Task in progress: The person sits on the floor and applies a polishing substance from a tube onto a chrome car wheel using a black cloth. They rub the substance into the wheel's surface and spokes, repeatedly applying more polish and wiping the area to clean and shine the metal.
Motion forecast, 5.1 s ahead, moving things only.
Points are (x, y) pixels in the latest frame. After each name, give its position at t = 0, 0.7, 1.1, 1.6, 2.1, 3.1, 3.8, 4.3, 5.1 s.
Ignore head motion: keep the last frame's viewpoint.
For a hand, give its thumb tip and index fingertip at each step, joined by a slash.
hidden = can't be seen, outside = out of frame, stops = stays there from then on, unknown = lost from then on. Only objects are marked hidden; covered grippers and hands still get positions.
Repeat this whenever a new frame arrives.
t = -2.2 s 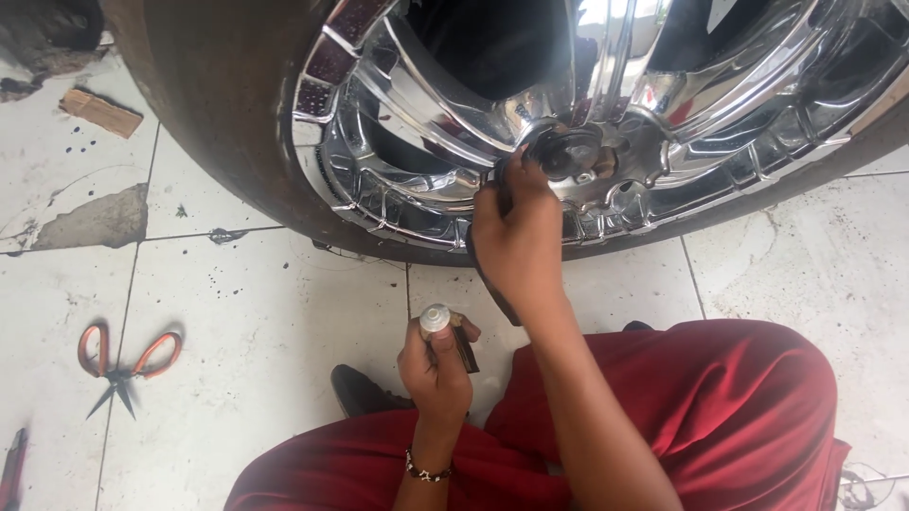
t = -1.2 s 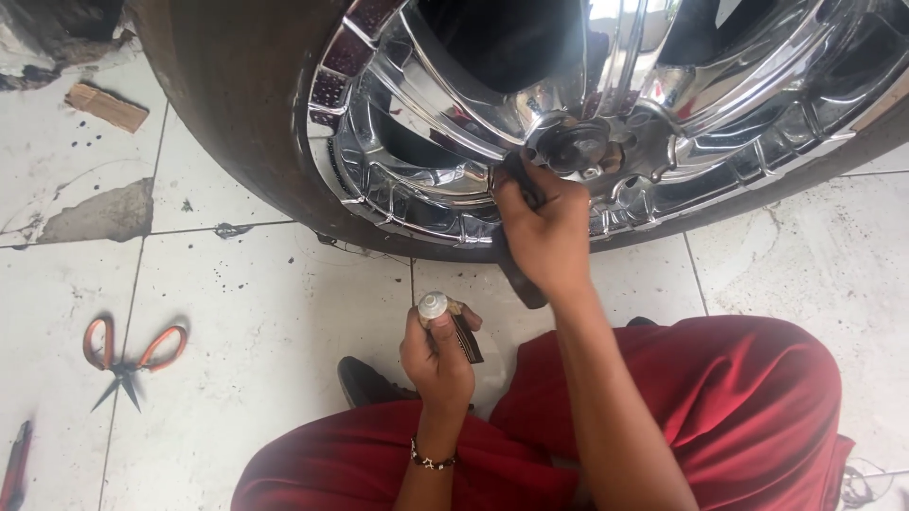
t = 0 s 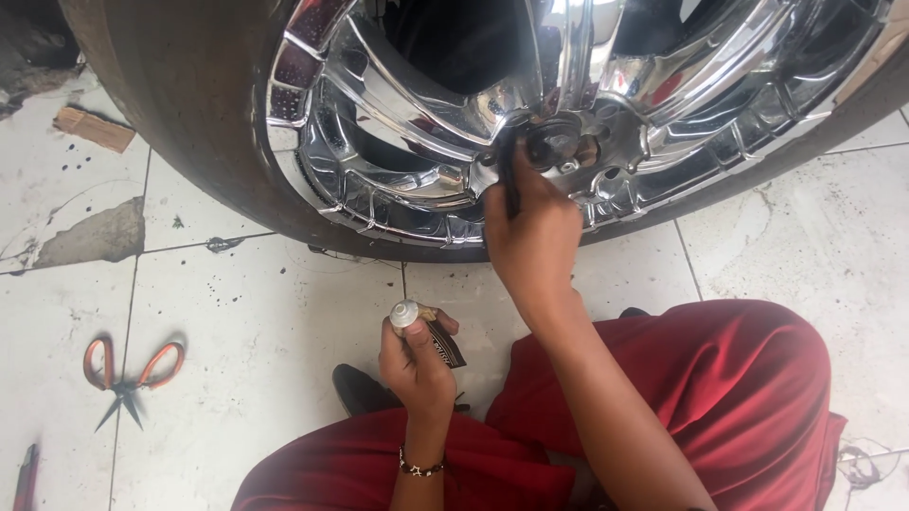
metal polish tube: (423, 331) (426, 332) (429, 327) (427, 330) (428, 320) (428, 329) (430, 325) (437, 316) (458, 316)
black polishing cloth: (506, 177) (505, 211) (492, 198) (516, 219) (498, 205) (497, 183) (505, 221) (509, 223) (503, 336)
left hand: (414, 321)/(433, 318) (414, 320)/(432, 315) (419, 318)/(436, 314) (417, 320)/(434, 316) (415, 317)/(434, 314) (417, 320)/(435, 316) (419, 318)/(438, 313) (427, 308)/(445, 307) (460, 313)/(466, 312)
right hand: (503, 184)/(515, 143) (515, 162)/(504, 174) (487, 170)/(499, 145) (522, 172)/(510, 170) (524, 147)/(515, 162) (491, 191)/(500, 166) (498, 209)/(493, 217) (488, 227)/(512, 239) (493, 355)/(463, 286)

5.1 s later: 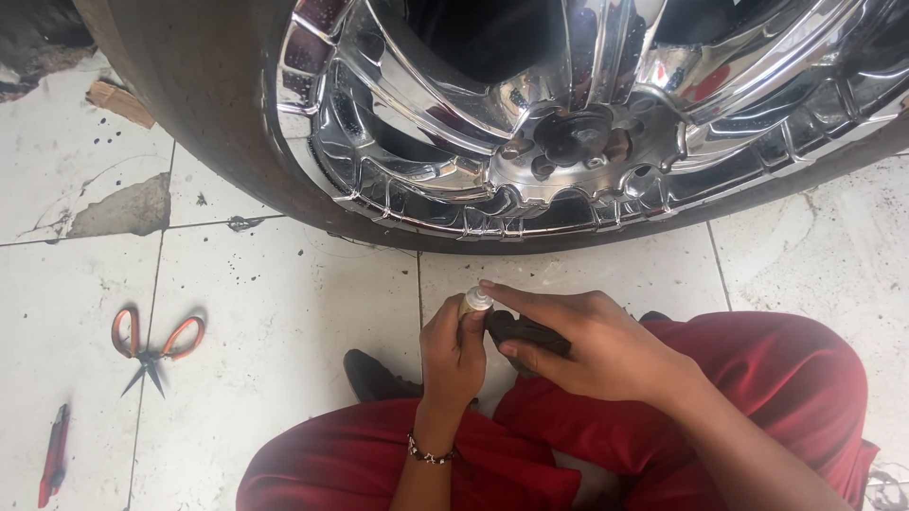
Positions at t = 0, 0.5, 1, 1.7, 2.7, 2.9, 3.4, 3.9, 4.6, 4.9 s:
metal polish tube: (476, 308) (476, 309) (479, 309) (481, 309) (483, 310) (482, 310) (481, 310) (479, 309) (453, 321) (449, 320)
black polishing cloth: (523, 335) (526, 337) (576, 363) (534, 344) (528, 345) (529, 345) (529, 344) (530, 343) (510, 247) (509, 215)
left hand: (478, 305)/(484, 304) (480, 307)/(483, 305) (482, 307)/(489, 309) (484, 308)/(487, 309) (484, 307)/(488, 310) (486, 309)/(488, 309) (484, 308)/(487, 309) (481, 309)/(486, 310) (449, 312)/(461, 310) (446, 311)/(460, 311)
right hand: (511, 354)/(483, 279) (514, 355)/(480, 282) (556, 332)/(515, 272) (516, 356)/(496, 269) (514, 359)/(490, 277) (514, 359)/(490, 277) (514, 359)/(488, 281) (515, 354)/(496, 272) (498, 240)/(558, 136) (498, 217)/(557, 119)

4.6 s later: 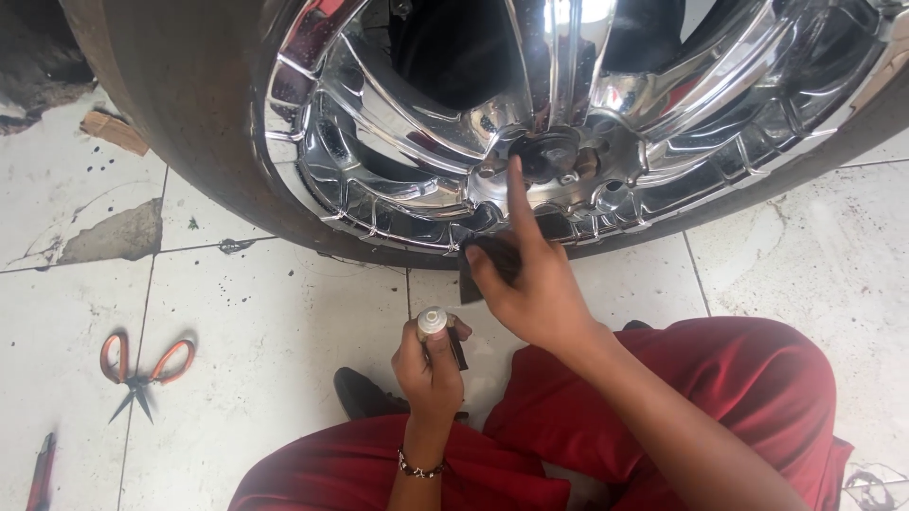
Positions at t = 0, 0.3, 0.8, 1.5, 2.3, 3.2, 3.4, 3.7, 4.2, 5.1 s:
metal polish tube: (440, 335) (437, 335) (435, 336) (439, 334) (438, 335) (437, 335) (433, 336) (413, 343) (413, 348) (429, 351)
black polishing cloth: (491, 263) (490, 232) (484, 232) (602, 276) (501, 253) (479, 275) (487, 285) (528, 186) (491, 187) (520, 278)
left hand: (436, 326)/(449, 325) (433, 326)/(448, 325) (431, 325)/(445, 327) (436, 329)/(449, 325) (437, 331)/(451, 325) (436, 330)/(451, 324) (430, 326)/(445, 325) (402, 335)/(421, 331) (395, 338)/(417, 334) (422, 339)/(449, 335)
right hand: (480, 256)/(532, 159) (480, 235)/(530, 143) (476, 235)/(533, 150) (499, 239)/(523, 148) (499, 254)/(527, 159) (472, 249)/(499, 161) (481, 246)/(487, 181) (518, 178)/(534, 166) (484, 200)/(506, 146) (516, 301)/(535, 249)

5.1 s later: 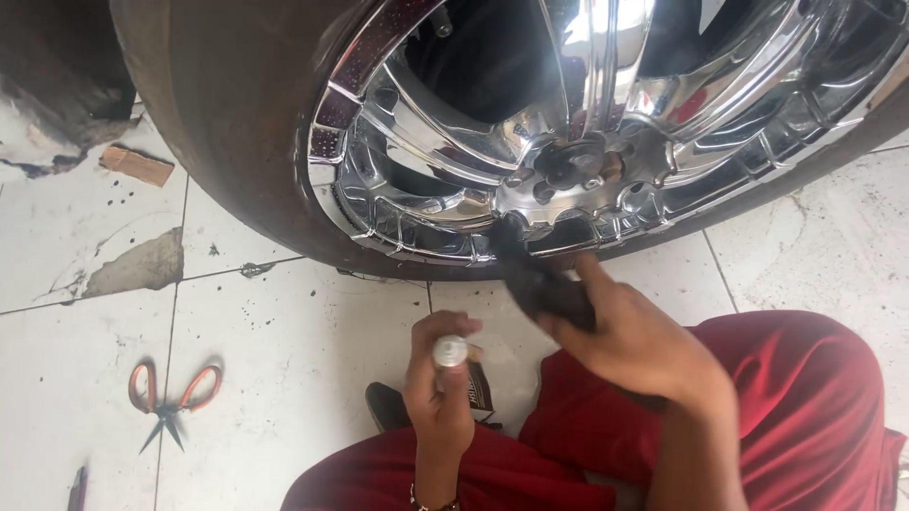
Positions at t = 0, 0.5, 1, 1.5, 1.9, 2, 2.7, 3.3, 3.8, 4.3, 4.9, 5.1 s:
metal polish tube: (459, 366) (496, 376) (495, 329) (508, 270) (550, 212) (541, 216) (496, 238) (478, 257) (412, 243) stops
black polishing cloth: (543, 288) (576, 372) (655, 320) (591, 256) (644, 264) (636, 273) (562, 248) (534, 294) (537, 226) (524, 203) (503, 235) (502, 218)
left hand: (452, 355)/(476, 349) (499, 364)/(514, 360) (497, 314)/(496, 313) (531, 260)/(513, 241) (617, 213)/(600, 205) (609, 219)/(590, 211) (542, 231)/(528, 224) (523, 251)/(515, 248) (451, 209)/(441, 193) (461, 217)/(443, 191) stops
right hand: (541, 311)/(555, 259) (572, 354)/(564, 307) (661, 300)/(621, 277) (608, 256)/(620, 232) (670, 207)/(650, 214) (673, 203)/(659, 197) (581, 238)/(573, 232) (548, 257)/(525, 257) (523, 202)/(535, 192) (510, 180)/(519, 173) (496, 236)/(526, 182) (504, 231)/(543, 171)

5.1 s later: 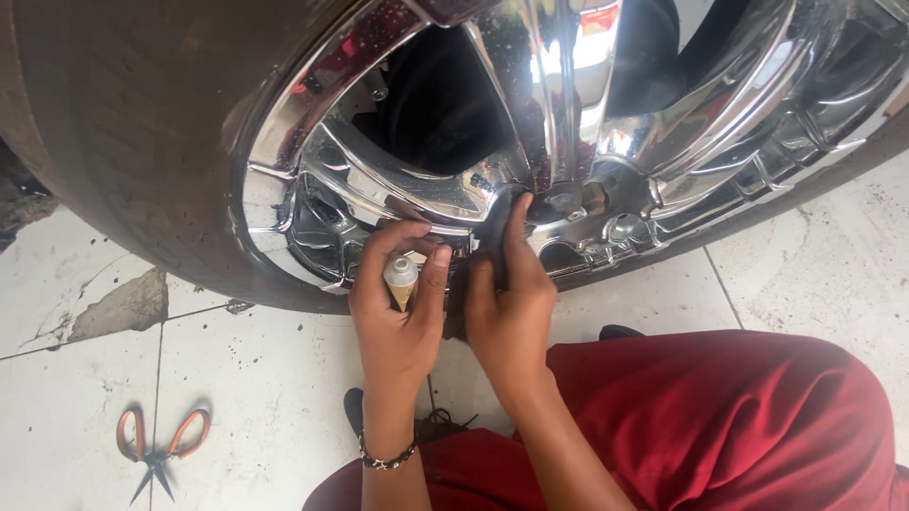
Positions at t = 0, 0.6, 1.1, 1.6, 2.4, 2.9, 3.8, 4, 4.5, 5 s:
metal polish tube: (401, 281) (409, 275) (391, 274) (389, 272) (400, 268) (401, 275) (401, 269) (407, 266) stops
black polishing cloth: (490, 244) (470, 295) (468, 318) (476, 320) (475, 310) (494, 241) (501, 310) (491, 315) (498, 343) (503, 296)
left hand: (446, 251)/(428, 228) (449, 250)/(433, 224) (432, 245)/(416, 223) (427, 241)/(412, 220) (435, 243)/(423, 221) (435, 246)/(424, 221) (433, 247)/(420, 218) (439, 246)/(425, 214) (448, 241)/(435, 213) (440, 237)/(428, 211)
right hand: (493, 257)/(530, 194) (495, 250)/(505, 194) (474, 255)/(460, 216) (479, 237)/(465, 251) (490, 238)/(475, 235) (492, 244)/(519, 188) (498, 236)/(482, 218) (516, 222)/(511, 248) (511, 238)/(498, 243) (511, 233)/(501, 225)

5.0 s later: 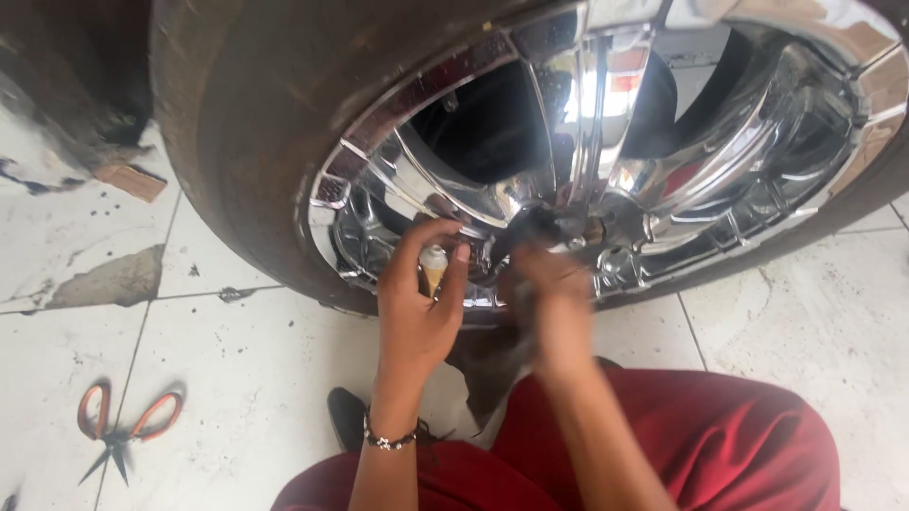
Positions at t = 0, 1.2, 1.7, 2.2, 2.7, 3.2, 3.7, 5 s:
metal polish tube: (433, 268) (433, 261) (442, 266) (456, 271) (491, 294) (541, 307) (581, 324) (625, 296)
black polishing cloth: (508, 305) (511, 282) (516, 274) (547, 272) (519, 361) (568, 378) (608, 375) (721, 332)
chrome car wheel with tire: (557, 207) (557, 207) (557, 207) (557, 207) (557, 207) (554, 197) (544, 208) (581, 191)
left hand: (463, 243)/(455, 219) (465, 243)/(455, 221) (474, 246)/(466, 223) (486, 257)/(481, 235) (512, 285)/(510, 259) (550, 307)/(546, 286) (576, 321)/(572, 308) (608, 234)/(604, 222)
right hand: (521, 249)/(513, 242) (513, 296)/(504, 245) (514, 289)/(506, 242) (536, 295)/(532, 243) (517, 310)/(509, 291) (587, 370)/(562, 348) (636, 367)/(614, 342) (768, 312)/(733, 291)

